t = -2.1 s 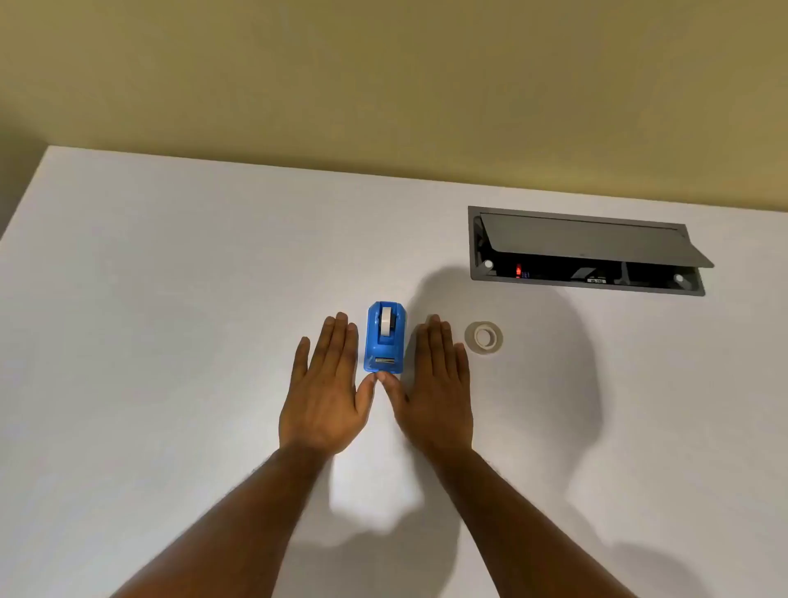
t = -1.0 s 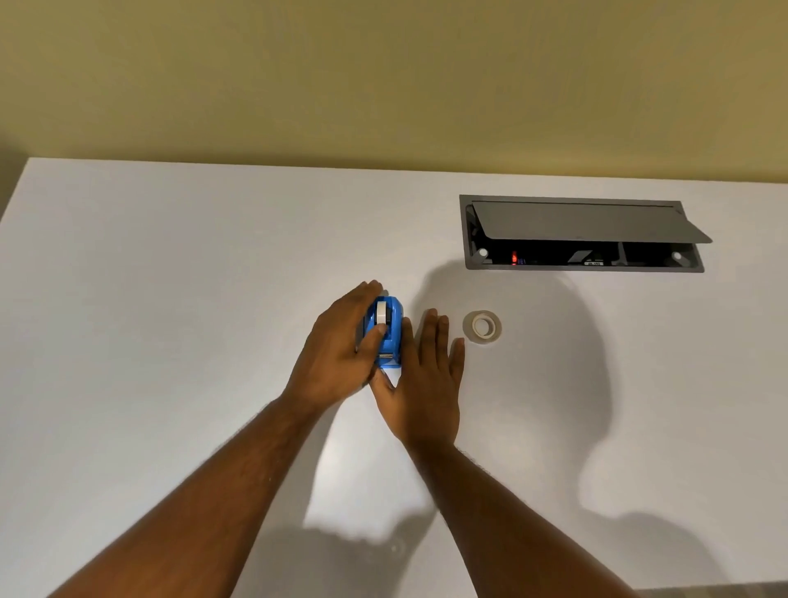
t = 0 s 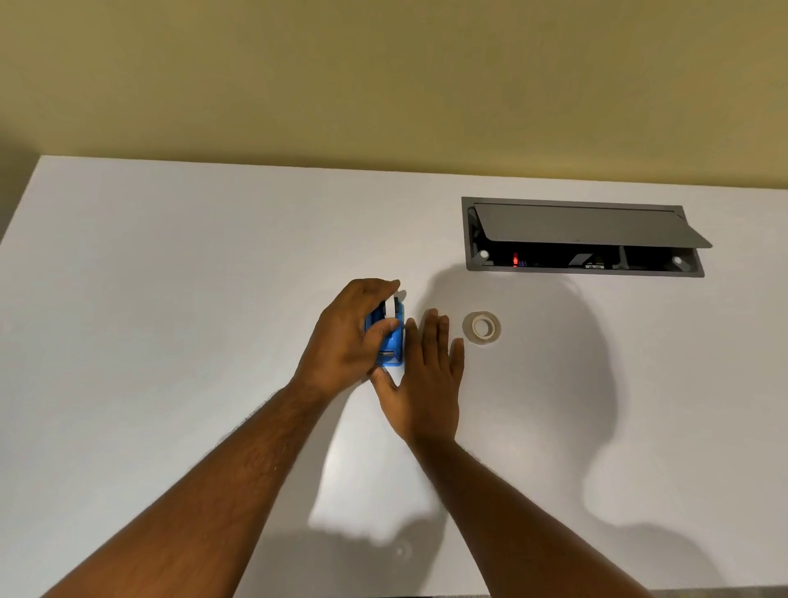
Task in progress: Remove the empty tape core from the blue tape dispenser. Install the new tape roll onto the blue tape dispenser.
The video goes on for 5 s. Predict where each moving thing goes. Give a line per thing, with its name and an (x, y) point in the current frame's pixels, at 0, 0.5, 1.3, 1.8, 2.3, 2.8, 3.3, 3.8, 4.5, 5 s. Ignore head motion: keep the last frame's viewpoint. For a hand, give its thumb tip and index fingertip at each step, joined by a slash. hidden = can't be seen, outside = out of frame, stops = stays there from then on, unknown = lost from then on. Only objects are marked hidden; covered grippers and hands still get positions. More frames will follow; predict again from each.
empty white tape core: (390, 307) (389, 313) (377, 314) (303, 326) (293, 329) stops
new beige tape roll: (481, 327) (481, 327) (481, 327) (481, 327) (481, 327) (481, 327) (481, 327) (483, 330) (463, 328) (399, 321)
black dispenser spindle: hidden hidden (398, 314) (404, 331) (404, 334) (397, 333) (391, 334) (383, 327) stops
left hand: (391, 316)/(394, 284) (395, 326)/(384, 296) (380, 326)/(372, 295) (317, 337)/(305, 310) (305, 344)/(294, 318) (354, 335)/(346, 300) (382, 342)/(393, 315) (374, 338)/(378, 314) (375, 335)/(378, 312) (379, 328)/(386, 302)
right hand: (369, 363)/(412, 320) (416, 319)/(414, 297) (404, 322)/(403, 304) (409, 342)/(406, 320) (409, 345)/(406, 323) (402, 343)/(401, 321) (401, 341)/(395, 322) (481, 347)/(500, 320) (448, 346)/(461, 309) (392, 342)/(390, 291)

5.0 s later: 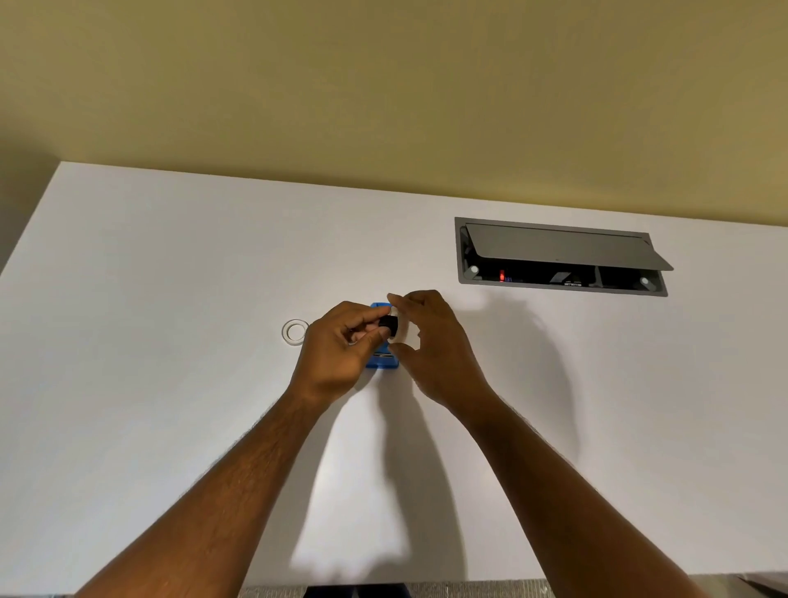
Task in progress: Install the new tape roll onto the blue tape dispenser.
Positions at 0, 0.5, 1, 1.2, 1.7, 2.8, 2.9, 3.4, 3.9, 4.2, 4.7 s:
new beige tape roll: (400, 324) (389, 326) (383, 329) (382, 324) (384, 311) stops
left hand: (382, 331)/(389, 307) (380, 329)/(380, 310) (377, 332)/(381, 317) (375, 327)/(379, 311) (361, 313)/(363, 295) (383, 319)/(373, 300) (384, 319)/(373, 301) (383, 321)/(371, 300) (381, 323)/(371, 301) (382, 319)/(372, 299) (385, 326)/(372, 302)
right hand: (393, 344)/(392, 297) (379, 343)/(386, 306) (376, 348)/(382, 312) (375, 343)/(381, 306) (380, 322)/(384, 292) (389, 328)/(389, 295) (398, 322)/(393, 294) (400, 333)/(394, 305) (400, 333)/(392, 301) (402, 332)/(390, 305) (397, 321)/(389, 301)

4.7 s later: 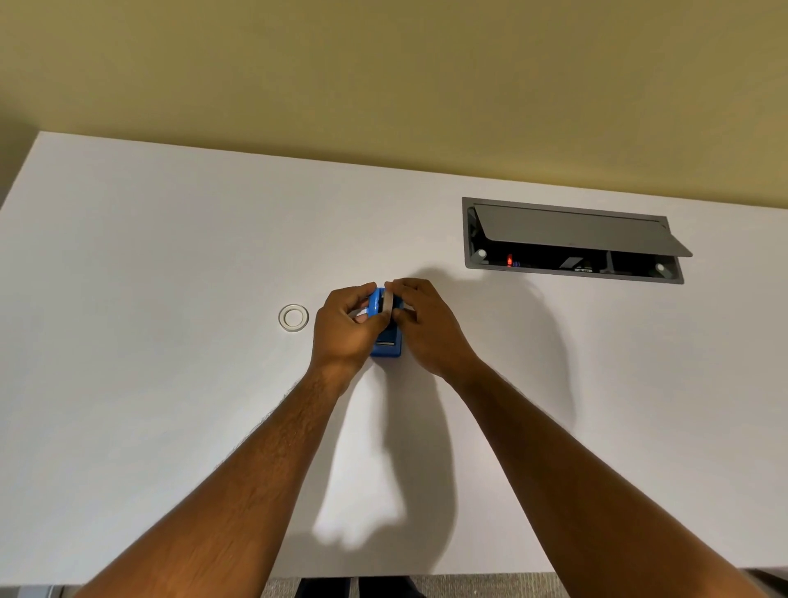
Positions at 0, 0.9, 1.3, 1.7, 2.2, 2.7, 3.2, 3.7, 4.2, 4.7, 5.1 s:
left hand: (387, 313)/(373, 286) (383, 306)/(374, 285) (383, 307)/(374, 284) (381, 306)/(373, 283) (381, 307)/(373, 283) (382, 307)/(372, 285) (379, 304)/(371, 284) (363, 315)/(373, 285) stops
right hand: (399, 307)/(392, 286) (384, 311)/(390, 287) (379, 317)/(391, 288) (381, 316)/(394, 282) (394, 312)/(398, 280) (396, 304)/(391, 293) (393, 297)/(391, 299) (399, 298)/(395, 305) (400, 333)/(395, 338) (394, 341)/(385, 342) (380, 346)/(381, 353)

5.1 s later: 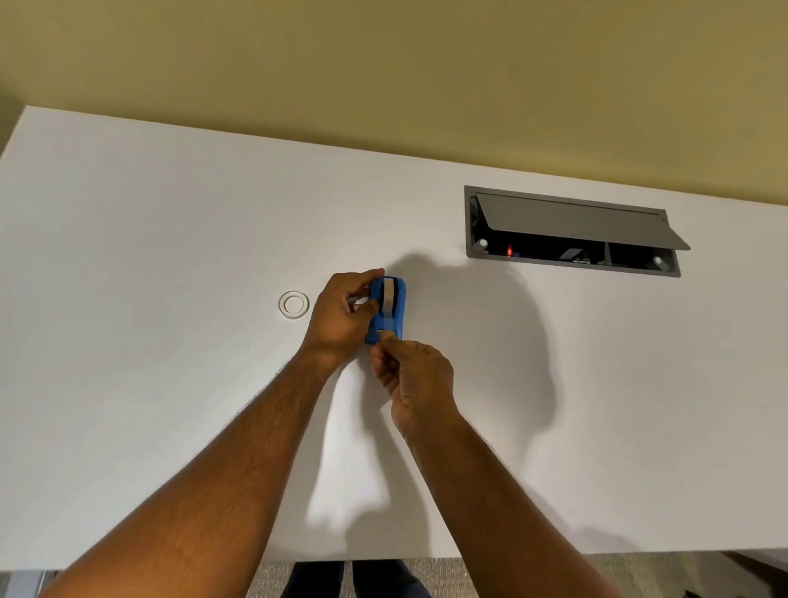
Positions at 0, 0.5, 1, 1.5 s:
right hand: (382, 335)/(382, 341) (380, 345)/(379, 346) (383, 336)/(379, 345) (385, 337)/(405, 350)

